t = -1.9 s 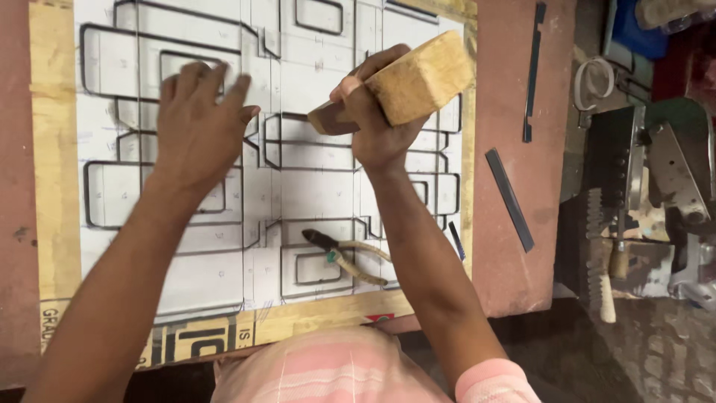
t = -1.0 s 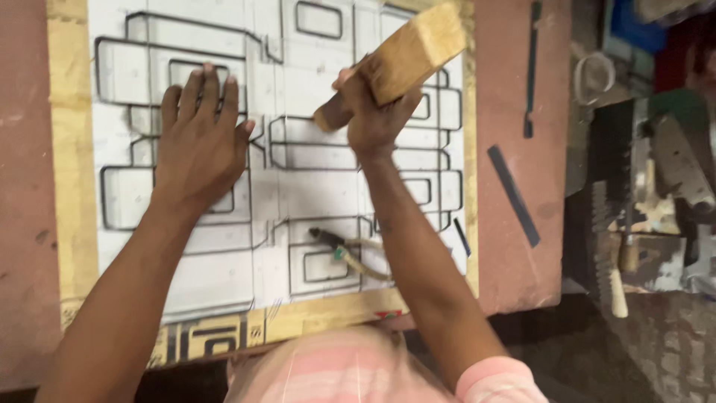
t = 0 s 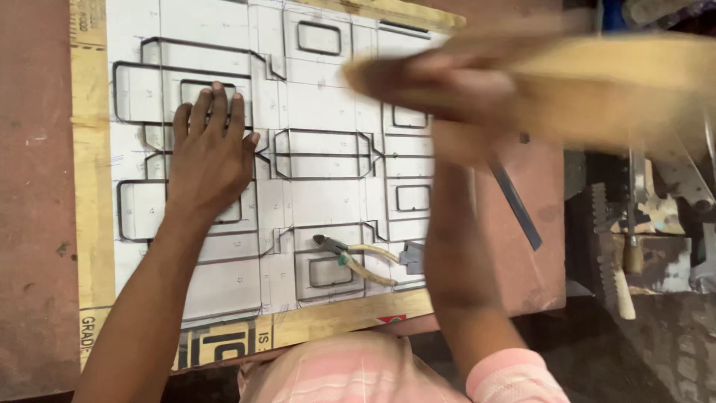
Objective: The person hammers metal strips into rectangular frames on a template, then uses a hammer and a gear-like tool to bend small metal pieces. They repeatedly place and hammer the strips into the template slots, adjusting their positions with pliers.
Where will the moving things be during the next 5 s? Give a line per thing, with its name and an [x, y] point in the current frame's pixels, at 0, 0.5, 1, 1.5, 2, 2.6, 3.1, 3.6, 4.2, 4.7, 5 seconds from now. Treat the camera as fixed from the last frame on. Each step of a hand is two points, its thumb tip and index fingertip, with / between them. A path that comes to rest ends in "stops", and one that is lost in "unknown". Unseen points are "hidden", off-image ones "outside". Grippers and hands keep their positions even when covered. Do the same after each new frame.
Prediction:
wooden block mallet: [537, 90] [546, 215] [563, 248] [558, 231] [570, 143] [481, 22] [440, 17] [428, 20] outside outside outside
short straight metal strip: hidden hidden hidden [343, 80] [338, 77] [334, 77] [327, 80] stops
left hand: [253, 135]/[233, 97] [343, 202]/[355, 194] [436, 251]/[437, 247] [308, 81]/[323, 78] [299, 78]/[320, 69] [298, 80]/[316, 73] [297, 78]/[313, 76] [258, 62]/[248, 37] [250, 63]/[222, 26] stops
right hand: [396, 74]/[400, 73] [503, 206]/[518, 198] [535, 239]/[548, 233] [525, 226]/[537, 221] [537, 132]/[545, 119] [427, 17]/[436, 5] [408, 17]/[418, 5] [384, 32]/[395, 23] outside outside outside

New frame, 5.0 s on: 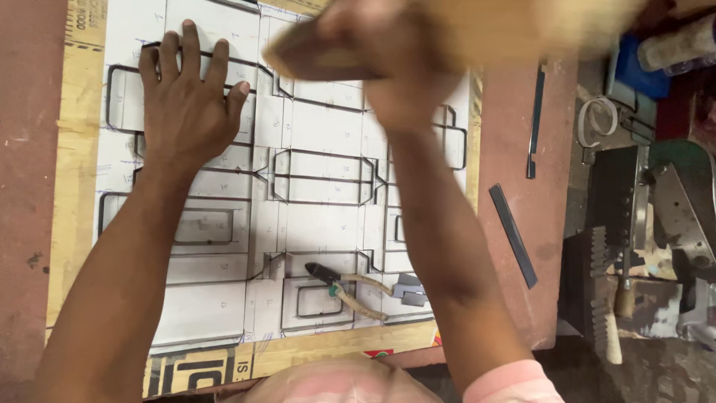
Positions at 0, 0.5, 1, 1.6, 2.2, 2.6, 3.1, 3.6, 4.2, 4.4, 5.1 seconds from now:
wooden block mallet: [447, 31] [536, 58] [558, 59] [513, 267] [493, 266] [477, 252] [433, 304] [343, 259] [297, 188] [292, 178] [304, 231]
pliers with pale yellow handles: [342, 285] [342, 285] [342, 285] [342, 285] [315, 278] [291, 171] [315, 29] [311, 35] [320, 38] [322, 40] [329, 39]
left hand: [243, 84]/[218, 45] [242, 79]/[215, 42] [237, 79]/[211, 39] [320, 233]/[341, 196] [354, 343]/[382, 318] [307, 188]/[327, 181] [324, 61]/[345, 13] [333, 58]/outside [329, 42]/[314, 49] [337, 44]/[322, 50] [338, 38]/[323, 39]
right hand: [345, 20]/outside [423, 38]/[425, 32] [495, 41]/[491, 33] [481, 255]/[495, 244] [472, 257]/[486, 248] [433, 249]/[444, 246] [390, 330]/[398, 320] [335, 313]/[363, 276] [294, 233]/[297, 173] [284, 231]/[284, 171] [297, 260]/[319, 206]

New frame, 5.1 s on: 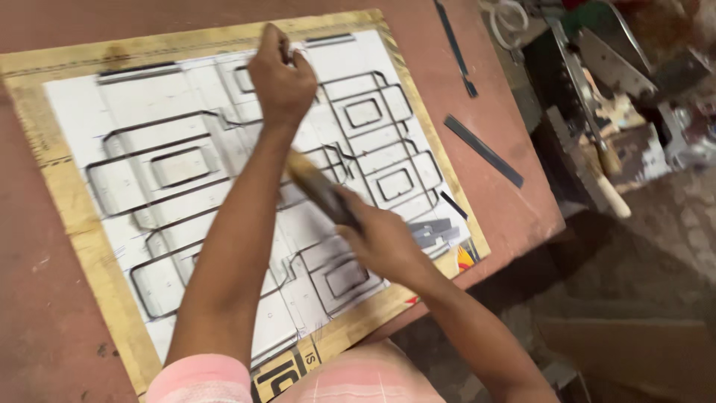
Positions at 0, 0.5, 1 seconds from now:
wooden block mallet: [333, 201] [340, 159] [370, 134]
pliers with pale yellow handles: [286, 54] [292, 59] [271, 73]
left hand: [294, 49]/[284, 53] [293, 51]/[286, 54] [291, 73]/[269, 58]
right hand: [338, 226]/[336, 178] [345, 168]/[345, 147] [353, 165]/[377, 122]

